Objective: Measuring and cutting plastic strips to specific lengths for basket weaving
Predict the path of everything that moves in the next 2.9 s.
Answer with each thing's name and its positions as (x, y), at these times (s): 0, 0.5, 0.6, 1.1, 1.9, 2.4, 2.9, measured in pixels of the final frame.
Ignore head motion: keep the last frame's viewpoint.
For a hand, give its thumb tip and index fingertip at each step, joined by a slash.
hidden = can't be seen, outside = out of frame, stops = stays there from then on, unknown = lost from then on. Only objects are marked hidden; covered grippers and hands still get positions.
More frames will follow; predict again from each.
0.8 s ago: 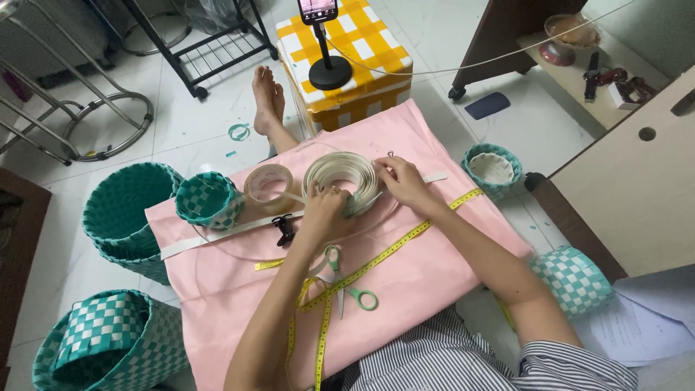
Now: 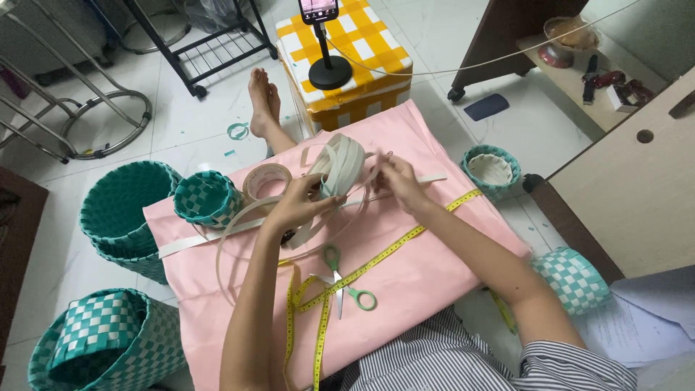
coil of white plastic strip: (340, 166) (347, 189) (347, 190) (342, 194) (342, 184) (339, 190) (345, 185)
left hand: (339, 203)/(330, 187) (352, 232)/(344, 204) (346, 230)/(339, 195) (341, 234)/(339, 213) (346, 192)/(342, 180) (351, 190)/(345, 172) (343, 197)/(348, 178)
right hand: (379, 161)/(376, 164) (399, 136)/(399, 137) (397, 139)/(400, 137) (351, 203)/(359, 198) (365, 132)/(366, 147) (341, 180)/(341, 164) (391, 113)/(392, 94)

